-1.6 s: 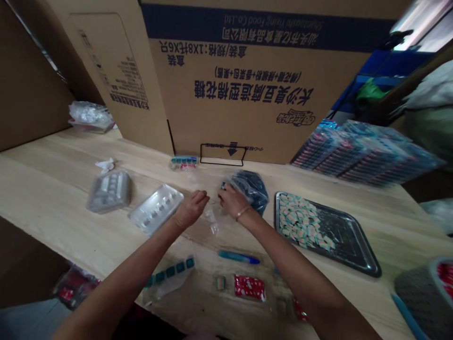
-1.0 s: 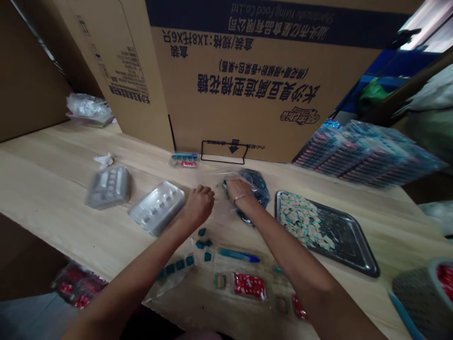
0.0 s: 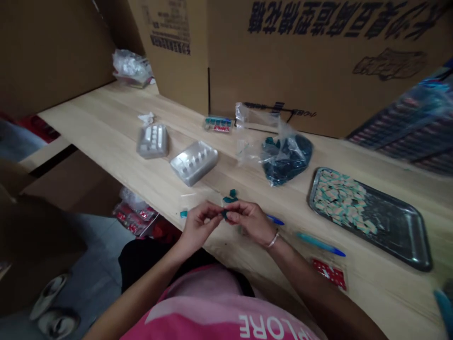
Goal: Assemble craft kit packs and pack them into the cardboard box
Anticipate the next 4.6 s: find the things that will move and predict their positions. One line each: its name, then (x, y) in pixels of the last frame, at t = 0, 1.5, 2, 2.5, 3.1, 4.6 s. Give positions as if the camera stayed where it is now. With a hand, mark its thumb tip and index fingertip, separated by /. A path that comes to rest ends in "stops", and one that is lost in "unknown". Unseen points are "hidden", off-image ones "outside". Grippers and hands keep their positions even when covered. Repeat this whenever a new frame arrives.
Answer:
clear compartment insert tray: hidden (192, 157) (198, 154) (278, 205) (280, 201) hidden
small teal cube: (224, 214) (286, 238) (275, 213) (310, 206) (286, 205) hidden
left hand: (223, 217)/(221, 215) (195, 162)/(189, 159) (198, 158)/(196, 161) (269, 211)/(272, 210) (270, 208)/(270, 210) (262, 189)/(252, 184)
right hand: (223, 218)/(222, 211) (291, 243)/(287, 239) (278, 215)/(273, 213) (313, 211)/(311, 210) (290, 208)/(287, 210) (262, 193)/(260, 191)

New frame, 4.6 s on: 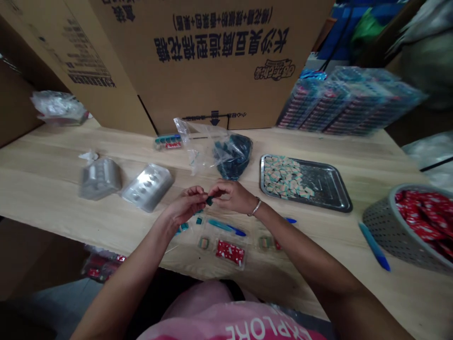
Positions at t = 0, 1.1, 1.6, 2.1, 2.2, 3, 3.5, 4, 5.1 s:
small teal cube: (210, 200) (229, 199) (231, 208) (232, 210) (232, 211) (233, 204) hidden hidden hidden
small teal cube: hidden hidden hidden hidden hidden hidden hidden (198, 211) (219, 198)
left hand: (209, 197)/(203, 194) (231, 201)/(220, 194) (229, 211)/(235, 204) (227, 217)/(238, 208) (227, 213)/(236, 206) (199, 203)/(202, 199) (194, 208)/(198, 210) (193, 216)/(196, 211) (215, 205)/(221, 203)
right hand: (214, 200)/(211, 198) (234, 203)/(234, 207) (233, 210)/(237, 206) unknown

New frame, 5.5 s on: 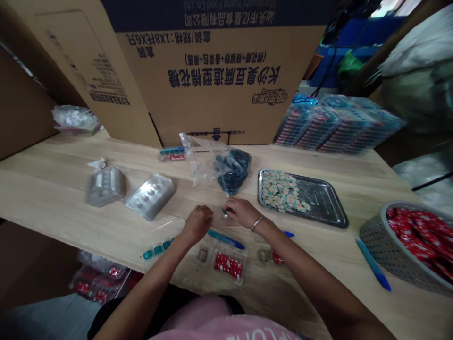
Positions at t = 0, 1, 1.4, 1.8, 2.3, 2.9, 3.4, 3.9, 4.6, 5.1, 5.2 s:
small teal cube: hidden hidden (201, 209) (207, 216) (219, 207) (213, 217) stops
small teal cube: hidden (197, 233) (197, 233) (197, 233) (197, 232) (197, 231) (219, 215) (211, 214) (204, 217) stops
left hand: (209, 218)/(216, 218) (187, 220)/(189, 220) (201, 213)/(205, 207) (210, 218)/(210, 215) (208, 217)/(212, 212) (192, 233)/(199, 233) (203, 229)/(205, 221) (204, 226)/(210, 231) (223, 263)/(219, 245) (135, 262)/(126, 250) (137, 270)/(130, 256)
right hand: (227, 212)/(224, 214) (193, 220)/(190, 218) (203, 209)/(205, 206) (209, 222)/(212, 220) (220, 212)/(221, 213) (221, 211)/(220, 209) (220, 221)/(218, 221) (213, 217)/(211, 216) (281, 246)/(274, 234) (218, 246)/(212, 243) (183, 260)/(177, 241)

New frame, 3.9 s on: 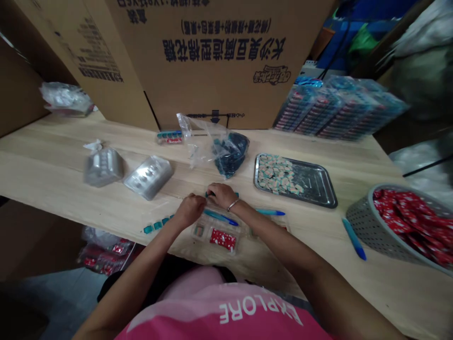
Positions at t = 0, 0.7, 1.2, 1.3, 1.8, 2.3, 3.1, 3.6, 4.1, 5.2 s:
clear kit tray with red packet and blue pen: (216, 232) (222, 231) (216, 237) (216, 236) (216, 236) (216, 236) (189, 230) stops
clear kit tray with red packet and blue pen: (271, 223) (264, 222) (269, 221) (269, 221) (269, 221) (269, 221) (269, 221) (269, 221) (269, 221) (255, 219)
clear insert tray with five teal cubes: (163, 222) (163, 222) (163, 222) (161, 225) (153, 253) (217, 221) (188, 222) (192, 220) stops
clear compartment insert tray: (212, 195) (212, 195) (212, 195) (212, 195) (212, 195) (212, 195) (212, 194) (210, 194) (250, 191) (252, 213)
left hand: (201, 205)/(207, 209) (218, 237)/(215, 222) (136, 234)/(128, 225) (139, 242)/(132, 230) (140, 263)/(142, 254) (201, 223)/(200, 221) (177, 224)/(180, 213) (201, 197)/(203, 194) (225, 196)/(232, 189) (154, 244)/(145, 233)
right hand: (210, 198)/(208, 197) (272, 222)/(267, 213) (214, 222)/(208, 220) (181, 234)/(176, 218) (162, 259)/(157, 250) (230, 225)/(232, 204) (221, 197)/(219, 198) (224, 204)/(211, 192) (265, 198)/(252, 190) (260, 231)/(256, 206)

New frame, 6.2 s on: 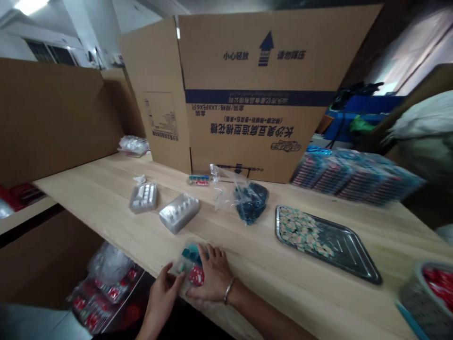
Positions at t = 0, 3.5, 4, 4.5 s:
clear kit tray with red packet and blue pen: (193, 266) hidden (205, 260) (167, 283)
clear insert tray with five teal cubes: (193, 256) hidden (207, 254) (170, 270)

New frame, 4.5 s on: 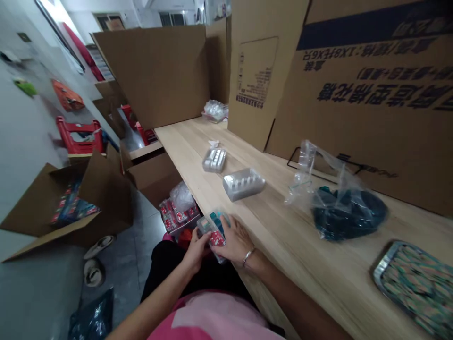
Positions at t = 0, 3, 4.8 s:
clear kit tray with red packet and blue pen: (214, 232) (117, 211) (62, 212)
clear insert tray with five teal cubes: (219, 225) (118, 211) (63, 211)
left hand: (211, 231)/(205, 225) (88, 208)/(94, 209) unknown
right hand: (214, 251)/(221, 217) (104, 203)/(116, 203) (48, 208)/(49, 209)

